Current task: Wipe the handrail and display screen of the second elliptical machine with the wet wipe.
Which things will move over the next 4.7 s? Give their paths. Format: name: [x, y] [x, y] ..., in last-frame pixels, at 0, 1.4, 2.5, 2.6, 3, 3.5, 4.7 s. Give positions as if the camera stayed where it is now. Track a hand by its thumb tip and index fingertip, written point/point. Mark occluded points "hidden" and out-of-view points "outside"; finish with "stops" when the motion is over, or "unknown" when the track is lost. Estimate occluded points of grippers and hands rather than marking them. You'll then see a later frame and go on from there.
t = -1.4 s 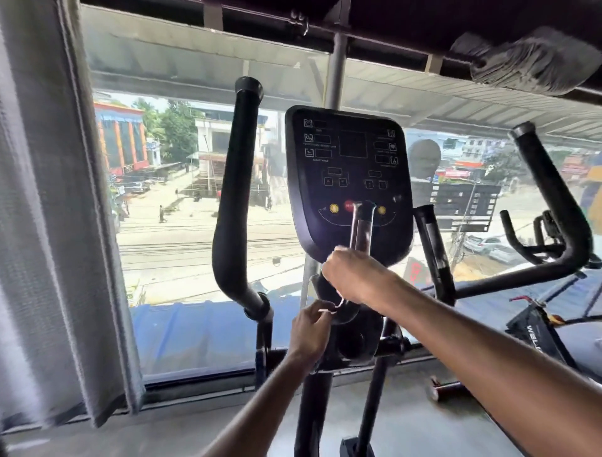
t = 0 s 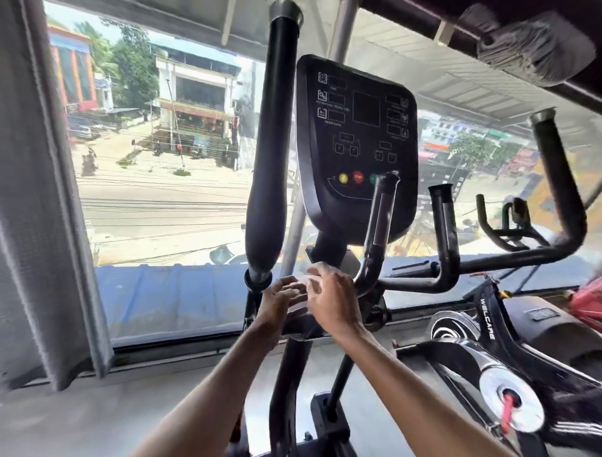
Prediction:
white wet wipe: [303, 281] [403, 408] [326, 206] [340, 158] [329, 61] [293, 22] [259, 43]
left hand: [298, 298]/[301, 283] outside/[382, 409] [269, 157]/[263, 163] [271, 118]/[266, 121] [259, 15]/[261, 3] [272, 8]/[286, 18] [267, 21]/[285, 20]
right hand: [310, 280]/[307, 273] [417, 386]/[408, 374] [342, 190]/[344, 184] [346, 151]/[350, 149] [330, 61]/[330, 64] [285, 29]/[283, 23] [262, 50]/[259, 50]

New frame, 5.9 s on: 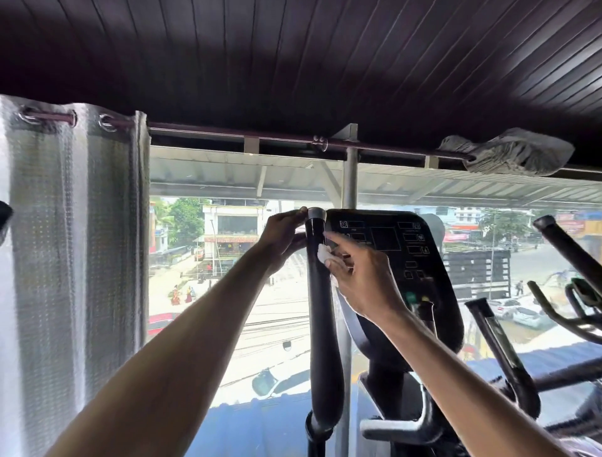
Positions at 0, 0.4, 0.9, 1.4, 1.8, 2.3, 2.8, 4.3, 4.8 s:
white wet wipe: [328, 255] [322, 244] [317, 266] [335, 277] [331, 232] [332, 229] [333, 226] hidden [301, 317]
left hand: [307, 211]/[312, 214] [307, 210]/[315, 218] [302, 214]/[310, 216] [309, 214]/[308, 209] [322, 212]/[320, 212] [318, 213]/[315, 212] [314, 208]/[312, 211] [299, 224]/[307, 225] [301, 226]/[313, 220]
right hand: [326, 263]/[325, 243] [320, 252]/[318, 249] [321, 282]/[311, 282] [338, 273]/[336, 276] [328, 235]/[327, 236] [315, 244]/[303, 239] [332, 231]/[330, 228] unknown

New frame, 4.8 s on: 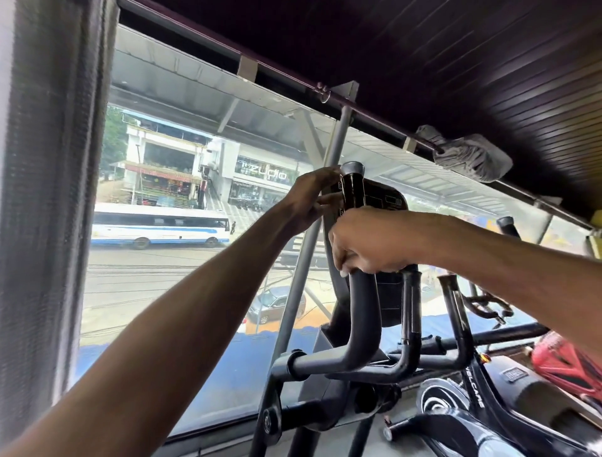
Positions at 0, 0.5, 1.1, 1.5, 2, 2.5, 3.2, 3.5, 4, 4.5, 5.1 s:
white wet wipe: [339, 271] [347, 277] [371, 254] [366, 211] [365, 166] [371, 183] [378, 217] [385, 254] [378, 298] [385, 276] [374, 322]
left hand: [338, 179]/[345, 175] [342, 190]/[352, 189] [348, 174]/[347, 175] [347, 164]/[351, 169] [342, 175]/[350, 173] [341, 181]/[353, 184] [357, 180]/[346, 167] [359, 192]/[356, 197] [355, 210]/[356, 214] [353, 212]/[355, 217] [360, 226]/[357, 226]
right hand: [338, 264]/[336, 266] [353, 280]/[346, 274] [364, 260]/[361, 253] [360, 215]/[358, 208] [363, 167]/[364, 162] [368, 163]/[369, 160] [378, 229]/[378, 221] [379, 257]/[380, 234] [381, 295]/[377, 291] [387, 286]/[383, 278] [381, 330]/[373, 322]

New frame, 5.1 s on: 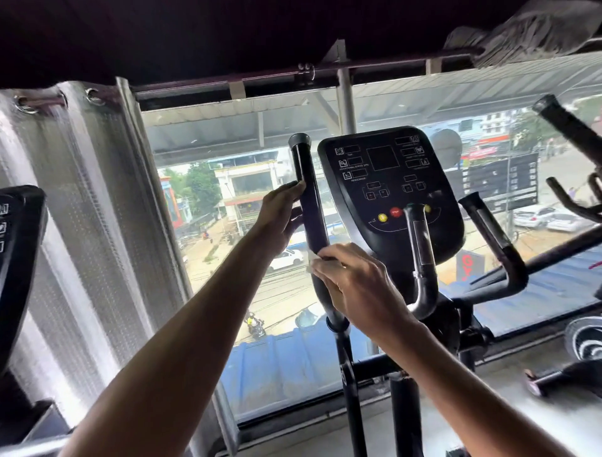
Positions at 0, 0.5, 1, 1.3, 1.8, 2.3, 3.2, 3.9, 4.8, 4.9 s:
white wet wipe: [312, 262] [313, 257] [315, 265] [305, 254] [299, 226] [295, 251] [335, 282] [347, 294] [341, 289] [340, 290]
left hand: [305, 188]/[310, 188] [299, 235]/[305, 229] [314, 244]/[304, 249] [296, 231]/[301, 239] [305, 219]/[315, 222] [305, 207]/[313, 208] [304, 209]/[314, 211] [315, 215]/[314, 215] [324, 245]/[312, 231] [324, 254]/[310, 237]
right hand: [318, 267]/[314, 263] [314, 249]/[317, 240] [307, 268]/[321, 250] [313, 257]/[315, 246] [309, 228]/[302, 225] [302, 255]/[303, 251] [347, 288]/[344, 275] [348, 297]/[342, 294] [349, 292]/[339, 287] [346, 291]/[336, 286]

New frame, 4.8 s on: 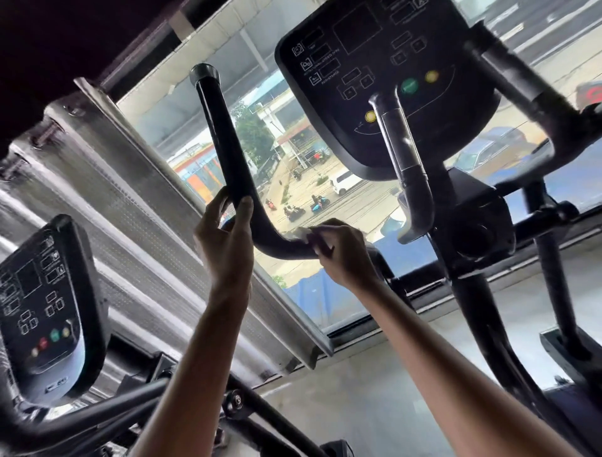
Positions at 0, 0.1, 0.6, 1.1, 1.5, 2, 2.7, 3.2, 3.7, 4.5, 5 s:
white wet wipe: [303, 234] [304, 234] [304, 234] [324, 235] [341, 241] [349, 242] [308, 247] [343, 255] [332, 258] [306, 264] [239, 244]
left hand: [249, 200]/[237, 186] [251, 210]/[236, 195] [267, 238]/[248, 230] [267, 240]/[252, 235] [268, 241]/[252, 235] [268, 240]/[254, 233] [256, 219]/[257, 216] [258, 223]/[265, 232] [254, 227]/[262, 238] [254, 225]/[268, 228] [250, 234]/[265, 236]
right hand: [313, 234]/[302, 232] [310, 233]/[298, 231] [314, 236]/[303, 227] [332, 238]/[319, 231] [351, 252]/[341, 239] [349, 249]/[346, 238] [312, 260]/[313, 251] [340, 257]/[339, 255] [331, 264]/[332, 258] [305, 264]/[301, 261] [249, 257]/[247, 246]

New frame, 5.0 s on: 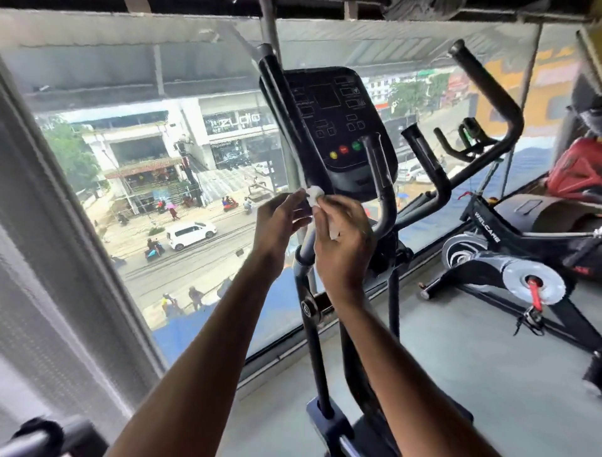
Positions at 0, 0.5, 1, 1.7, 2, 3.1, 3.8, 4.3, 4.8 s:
white wet wipe: [314, 196] [301, 211] hidden hidden hidden hidden [322, 271] [325, 251] [330, 225]
left hand: [301, 197]/[312, 203] [292, 248]/[299, 248] [298, 263]/[298, 250] [299, 269]/[298, 251] [302, 267]/[298, 261] [298, 271]/[297, 263] [287, 265]/[295, 247] unknown
right hand: [325, 208]/[324, 199] [316, 222]/[312, 216] [306, 262]/[302, 262] [296, 240]/[295, 240] [286, 251]/[288, 247] [279, 244]/[284, 247] [322, 267]/[320, 272] unknown

